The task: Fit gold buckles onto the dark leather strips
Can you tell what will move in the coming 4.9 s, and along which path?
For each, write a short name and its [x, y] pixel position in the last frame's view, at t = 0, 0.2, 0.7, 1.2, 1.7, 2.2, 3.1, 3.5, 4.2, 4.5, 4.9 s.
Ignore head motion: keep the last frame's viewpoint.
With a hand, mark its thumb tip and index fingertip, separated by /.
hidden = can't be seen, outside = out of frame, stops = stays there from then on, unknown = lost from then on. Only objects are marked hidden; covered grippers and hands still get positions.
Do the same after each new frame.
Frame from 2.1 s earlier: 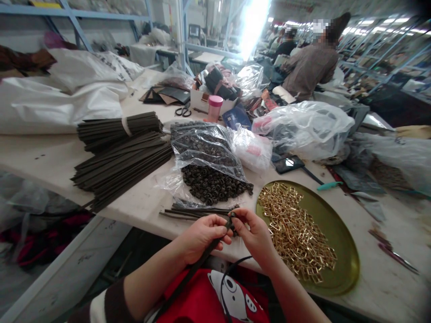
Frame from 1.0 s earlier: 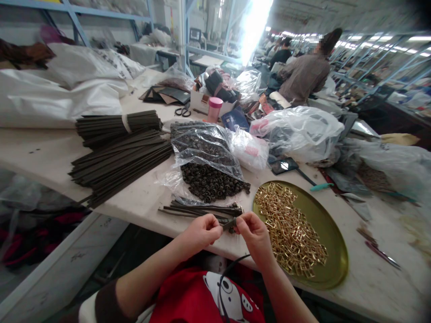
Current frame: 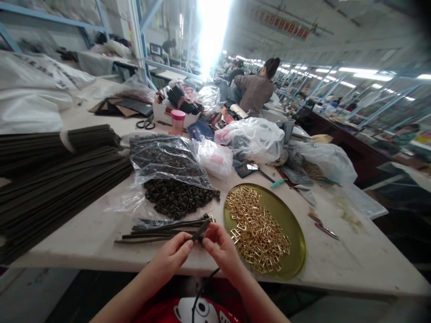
dark leather strip: [193, 237] [195, 236] [194, 236] [183, 235] [183, 238] [182, 242] [185, 245] [185, 250] [186, 250] [182, 247] [179, 235]
gold buckle: hidden [233, 213] [219, 216] [194, 246] [192, 247] [196, 244] [194, 247] [194, 249] [195, 250] [193, 249] [198, 244]
small dark keeper loop: [198, 236] hidden hidden hidden hidden [179, 246] [181, 254] [182, 257] [182, 259] [178, 256] hidden
left hand: [195, 243]/[197, 244] [194, 241]/[193, 248] [192, 244]/[193, 251] [191, 241]/[189, 248] [189, 247]/[187, 254] [191, 247]/[189, 252] [196, 254]/[194, 255] [196, 259]/[195, 260] [196, 258]/[192, 262] [194, 254]/[190, 260] [182, 246]/[186, 253]
right hand: [207, 236]/[207, 226] [232, 215]/[233, 217] [221, 219]/[220, 223] [198, 240]/[195, 245] [194, 245]/[195, 246] [203, 238]/[198, 242] [198, 245]/[197, 237] [199, 247]/[197, 243] [199, 248]/[196, 247] [197, 253]/[193, 251] [202, 243]/[199, 240]

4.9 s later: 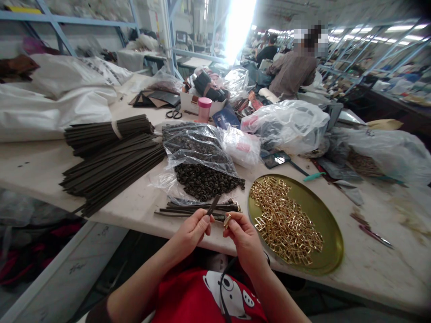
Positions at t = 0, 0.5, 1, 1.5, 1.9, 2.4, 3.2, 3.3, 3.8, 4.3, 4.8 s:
dark leather strip: [209, 211] [216, 228] [213, 238] [212, 234] [218, 233] [220, 230] [221, 230] [219, 231] [213, 238] [222, 232] [217, 238]
gold buckle: [226, 221] [232, 225] [227, 237] [227, 236] [228, 228] [220, 231] [218, 230] [219, 231] [218, 234] [220, 239] [219, 239]
left hand: [213, 220]/[215, 227] [214, 233]/[217, 241] [208, 241]/[209, 249] [207, 238]/[205, 252] [212, 239]/[212, 251] [219, 239]/[219, 237] [216, 233]/[214, 238] [216, 233]/[214, 238] [217, 241]/[218, 239] [219, 239]/[215, 245] [219, 239]/[215, 245]
right hand: [230, 220]/[227, 218] [231, 222]/[227, 217] [225, 235]/[219, 230] [226, 230]/[225, 229] [232, 224]/[229, 224] [222, 231]/[221, 232] [223, 233]/[221, 234] [223, 238]/[219, 238] [223, 231]/[225, 235] [223, 235]/[225, 239] [235, 242]/[221, 238]

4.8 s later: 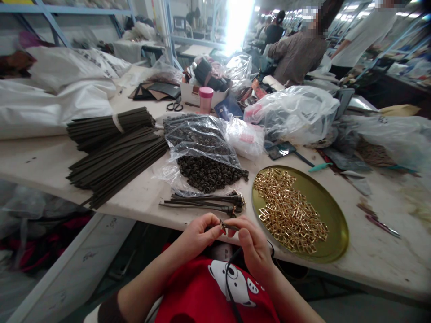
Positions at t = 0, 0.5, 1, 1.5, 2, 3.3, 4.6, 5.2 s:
left hand: [223, 228]/[219, 233] [225, 237]/[223, 241] [224, 236]/[223, 240] [224, 235]/[223, 240] [226, 232]/[225, 235] [222, 224]/[218, 233] [221, 230]/[229, 219] [224, 222]/[225, 221]
right hand: [239, 229]/[225, 226] [234, 237]/[229, 240] [229, 234]/[225, 245] [228, 233]/[229, 234] [229, 228]/[230, 227] [228, 231]/[221, 226] [226, 226]/[227, 227] [259, 203]/[258, 201]

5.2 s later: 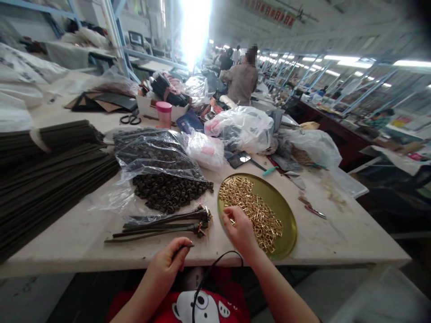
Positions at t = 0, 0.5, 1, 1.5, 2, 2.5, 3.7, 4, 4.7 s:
dark leather strip: [181, 249] [180, 248] [173, 252] [170, 256] [177, 249] [176, 240] [176, 243] [177, 242] [179, 247]
gold buckle: [191, 245] [192, 244] [185, 247] [183, 250] [189, 245] [183, 235] [183, 237] stops
small dark keeper loop: hidden hidden hidden [209, 188] [205, 189] [186, 229] [185, 238] [187, 238] [185, 244]
left hand: [187, 249]/[190, 247] [188, 246]/[190, 245] [181, 249]/[184, 249] [178, 254]/[183, 252] [184, 248]/[188, 247] [181, 241]/[185, 239] [180, 244]/[186, 238] [179, 243]/[185, 238] [180, 249]/[188, 242]
right hand: [223, 218]/[223, 215] [223, 205]/[225, 207] [209, 195]/[210, 196] [211, 194]/[210, 190] [204, 193]/[206, 192] [189, 229]/[185, 224] [189, 236]/[186, 230] [191, 236]/[189, 231] [184, 249]/[179, 244]

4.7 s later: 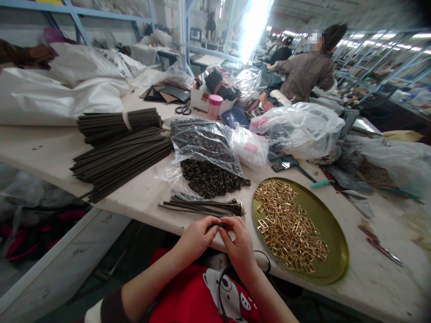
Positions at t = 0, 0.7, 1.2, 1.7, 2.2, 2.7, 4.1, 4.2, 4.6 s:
dark leather strip: [217, 225] [219, 223] [216, 231] [219, 233] [220, 237] [211, 235] [214, 253] stops
gold buckle: [223, 221] [223, 223] [223, 227] [224, 231] [225, 235] [226, 239] [224, 248] hidden hidden
small dark keeper loop: [222, 225] [222, 226] [220, 229] [221, 234] hidden hidden [216, 253] stops
left hand: [217, 228]/[224, 225] [218, 223]/[221, 221] [224, 232]/[226, 228] [220, 238]/[227, 228] [223, 241]/[228, 223] [220, 241]/[222, 222] [213, 254]/[220, 232] [212, 257]/[221, 234] [216, 259]/[223, 240]
right hand: [222, 228]/[218, 222] [231, 227]/[224, 222] [225, 227]/[222, 220] [224, 236]/[219, 233] [224, 240]/[217, 236] [220, 242]/[219, 246] [221, 251]/[218, 253] [222, 252]/[219, 254] [222, 257]/[218, 257]

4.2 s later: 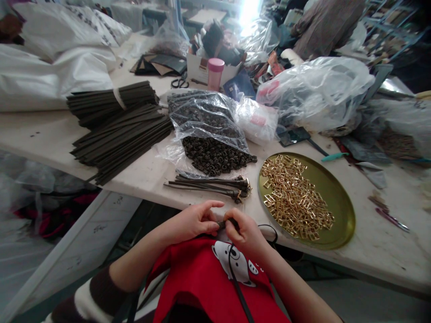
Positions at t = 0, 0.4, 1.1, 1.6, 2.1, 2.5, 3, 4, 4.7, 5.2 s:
dark leather strip: [221, 226] [222, 228] [226, 220] [206, 186] [208, 183] stops
dark leather strip: hidden hidden hidden hidden [115, 168] [142, 157] [156, 179] [207, 228] [202, 204] [176, 199]
left hand: [218, 228]/[227, 208] [223, 230]/[229, 213] [228, 222]/[223, 230] [220, 189]/[221, 187] [142, 160]/[147, 157] [141, 161]/[139, 157] [155, 184]/[155, 187] [229, 208]/[229, 206] [195, 209]/[191, 211] [150, 138]/[147, 143]
right hand: [228, 224]/[225, 226] [229, 228]/[224, 228] [234, 219]/[228, 214] [238, 192]/[239, 186] [224, 197]/[226, 186] [229, 196]/[225, 186] [224, 198]/[225, 186] [241, 185]/[244, 199] [271, 179]/[267, 191] [226, 205]/[227, 210]

